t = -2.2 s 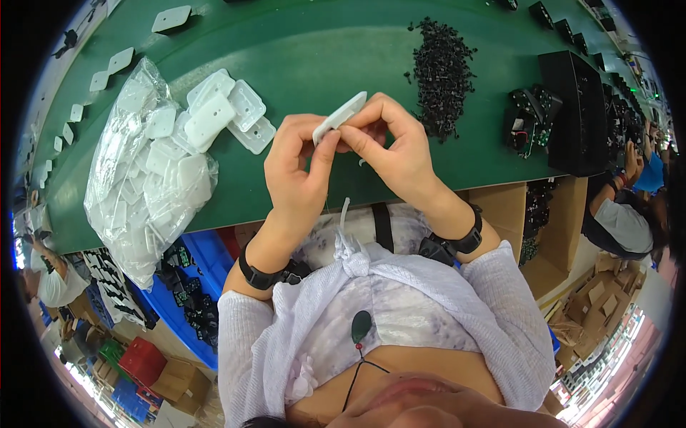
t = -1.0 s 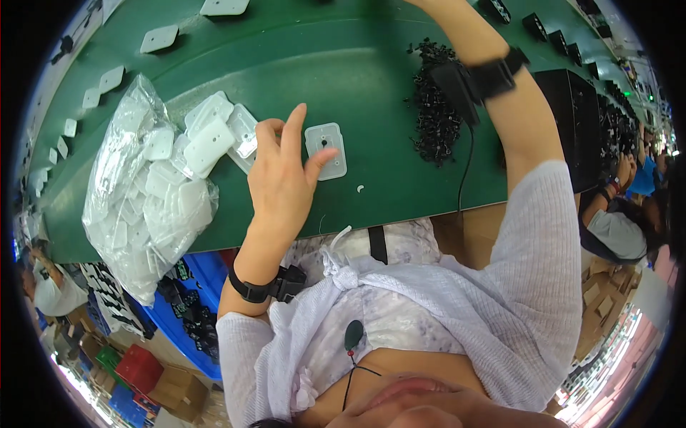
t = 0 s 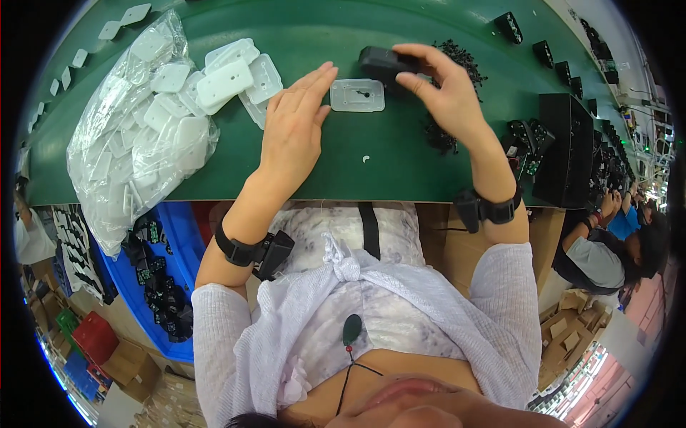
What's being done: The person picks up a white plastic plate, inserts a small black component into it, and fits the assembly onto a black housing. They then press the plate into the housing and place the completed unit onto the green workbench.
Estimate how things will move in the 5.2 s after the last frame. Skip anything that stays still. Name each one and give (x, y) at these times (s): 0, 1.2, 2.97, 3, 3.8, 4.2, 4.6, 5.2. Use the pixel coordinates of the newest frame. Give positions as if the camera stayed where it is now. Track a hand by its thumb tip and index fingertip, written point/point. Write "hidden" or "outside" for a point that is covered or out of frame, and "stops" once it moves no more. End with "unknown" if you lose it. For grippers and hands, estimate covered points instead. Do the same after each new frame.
white plastic plate: (357, 95) (351, 114) (348, 97) (346, 97) (367, 37) outside outside outside
black housing: (388, 64) (350, 104) (338, 83) (336, 83) (355, 20) outside outside outside
white plastic plate: (224, 82) (224, 82) (224, 82) (224, 82) (224, 82) (224, 82) (233, 85) (317, 81)
left hand: (321, 109)/(335, 72) (307, 129)/(339, 98) (343, 97)/(334, 77) (341, 95)/(333, 76) (340, 101)/(318, 60) (248, 102)/(228, 70) (240, 107)/(232, 71) (288, 87)/(291, 62)
right hand: (400, 78)/(396, 48) (376, 122)/(356, 91) (359, 75)/(345, 67) (359, 76)/(345, 66) (393, 51)/(388, 19) outside outside (435, 49)/(447, 49)

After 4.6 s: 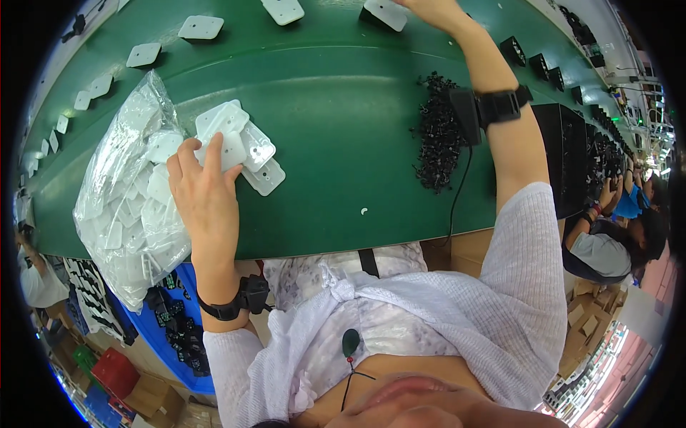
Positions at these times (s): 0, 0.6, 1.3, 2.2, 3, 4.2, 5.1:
white plastic plate: (223, 152) (295, 153) (355, 128) (353, 112) (373, 124) (334, 141) (333, 149)
black housing: hidden (454, 32) (454, 32) (454, 32) (454, 32) (370, 100) (334, 141)
small black pin: hidden hidden (351, 122) (346, 122) (352, 125) (339, 137) hidden
left hand: (232, 164)/(219, 133) (271, 149)/(269, 126) (344, 132)/(348, 118) (343, 130)/(342, 126) (336, 127)/(346, 120) (311, 151)/(322, 116) (309, 165)/(321, 131)
right hand: outside (405, 74)/(417, 71) (361, 122)/(359, 115) (354, 124)/(360, 124) (358, 131)/(371, 122) (384, 110)/(377, 81) (353, 150)/(336, 121)

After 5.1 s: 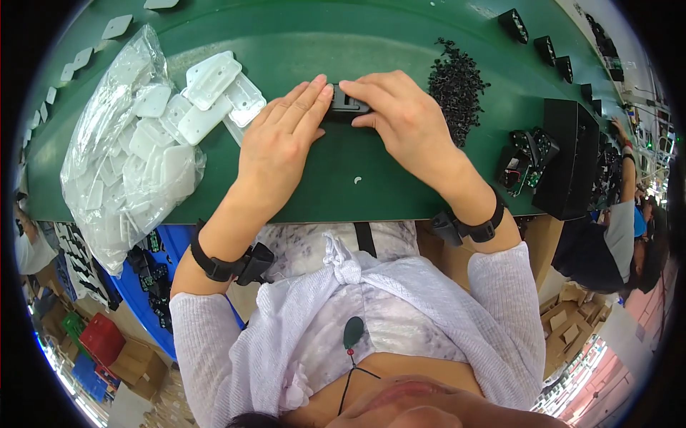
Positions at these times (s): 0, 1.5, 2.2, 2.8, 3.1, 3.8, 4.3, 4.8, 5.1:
white plastic plate: (343, 110) outside stops
black housing: (345, 102) outside stops
white plastic plate: (213, 81) (219, 74) (271, 84) (322, 107) (331, 75) (367, 79) (366, 75) (366, 62) (363, 66)
small black pin: hidden hidden hidden hidden hidden (369, 75) (365, 78) (355, 72) (354, 75)
left hand: (313, 127)/(331, 89) (213, 90)/(206, 58) (271, 81)/(264, 66) (314, 105)/(316, 88) (323, 75)/(319, 59) (350, 79)/(365, 63) (350, 82)/(361, 74) (352, 77)/(356, 71) (352, 82)/(353, 77)
right hand: (364, 115)/(349, 79) (388, 40)/(387, 6) (371, 159)/(360, 127) (414, 110)/(423, 103) (421, 102)/(428, 98) (378, 71)/(383, 56) (374, 86)/(376, 80) (370, 77)/(375, 78) (359, 85)/(373, 79)

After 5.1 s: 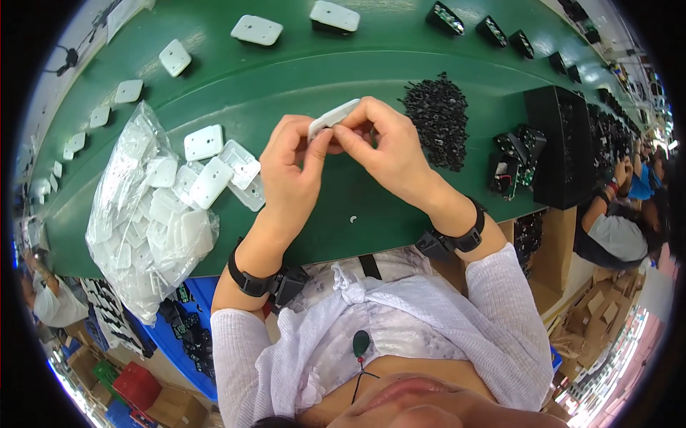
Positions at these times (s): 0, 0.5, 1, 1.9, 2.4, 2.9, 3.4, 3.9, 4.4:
white plastic plate: (333, 118) (338, 145) (297, 164) (302, 169) stops
black housing: (502, 173) (502, 173) (500, 168) (372, 211) (361, 211) (351, 204) (343, 200) (337, 201) (317, 182)
small black pin: (329, 126) (324, 150) (297, 158) (303, 160) stops
left hand: (328, 133)/(329, 128) (319, 146)/(325, 124) (282, 141)/(283, 128) (336, 187)/(365, 179) (337, 197)/(361, 185) (342, 205)/(340, 174) (339, 209)/(329, 175) (328, 205)/(315, 176) (317, 194)/(309, 169)
right hand: (336, 133)/(348, 124) (340, 155)/(363, 147) (474, 172)/(511, 160) (404, 190)/(399, 160) (376, 231)/(367, 225) (371, 194)/(366, 161) (355, 193)/(350, 157) (338, 198)/(331, 172) (324, 201)/(321, 151)

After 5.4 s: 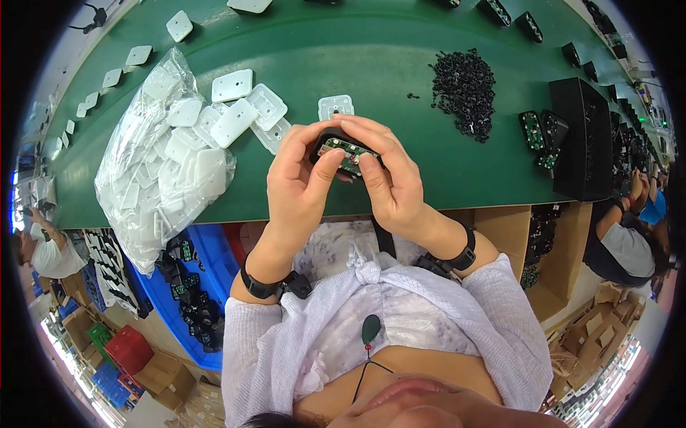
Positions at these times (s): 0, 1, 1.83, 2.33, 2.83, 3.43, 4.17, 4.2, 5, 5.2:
white plastic plate: (336, 109) (336, 109) (336, 109) (336, 109) (338, 113) (345, 138) (344, 114) (343, 110) (322, 2) outside
black housing: (343, 152) (350, 151) (353, 152) (370, 190) (399, 121) (352, 130) (345, 99) (342, 94) (308, 1) outside
small black pin: (336, 111) (336, 111) (336, 111) (336, 111) (334, 106) (346, 108) (361, 111) (360, 106) hidden hidden
left hand: (340, 151)/(336, 122) (336, 156)/(330, 115) (334, 156)/(330, 120) (351, 186)/(366, 159) (348, 131)/(330, 86) (311, 146)/(336, 113) (339, 127)/(331, 99) (338, 127)/(328, 103) (301, 122)/(294, 102) (235, 108)/(233, 87)
right hand: (361, 156)/(344, 125) (357, 154)/(348, 126) (362, 158)/(349, 130) (399, 203)/(382, 162) (430, 127)/(406, 105) (378, 138)/(353, 118) (373, 103)/(359, 80) (371, 106)/(359, 79) outside outside

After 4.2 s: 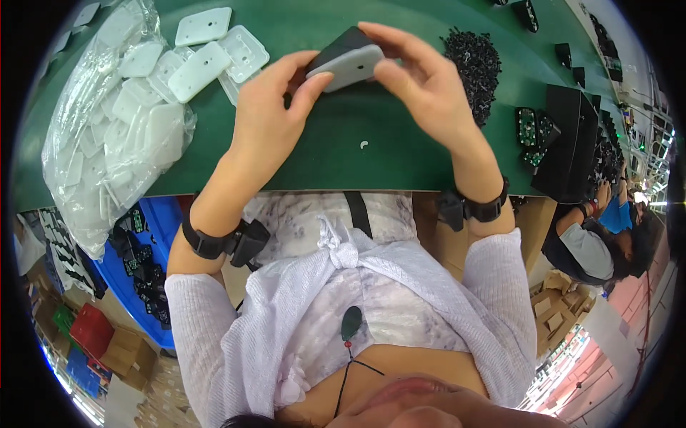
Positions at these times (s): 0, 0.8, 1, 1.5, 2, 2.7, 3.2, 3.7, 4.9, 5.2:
white plastic plate: (345, 68) outside outside outside stops
black housing: (342, 49) outside outside outside stops
white plastic plate: (203, 26) (203, 26) (203, 26) (221, 14) outside (396, 46) (391, 38) (388, 32) (332, 73) (344, 84)
small black pin: hidden hidden hidden hidden hidden (398, 45) (386, 48) (378, 43) (327, 65) (343, 70)
left hand: (326, 87)/(319, 57) (287, 76)/(282, 50) (203, 53)/(205, 26) (241, 21)/(204, 15) outside (379, 47)/(395, 35) (371, 50)/(383, 38) (372, 54)/(374, 47) (308, 41)/(315, 42) (351, 75)/(336, 34)
right hand: (374, 69)/(362, 35) outside outside unknown

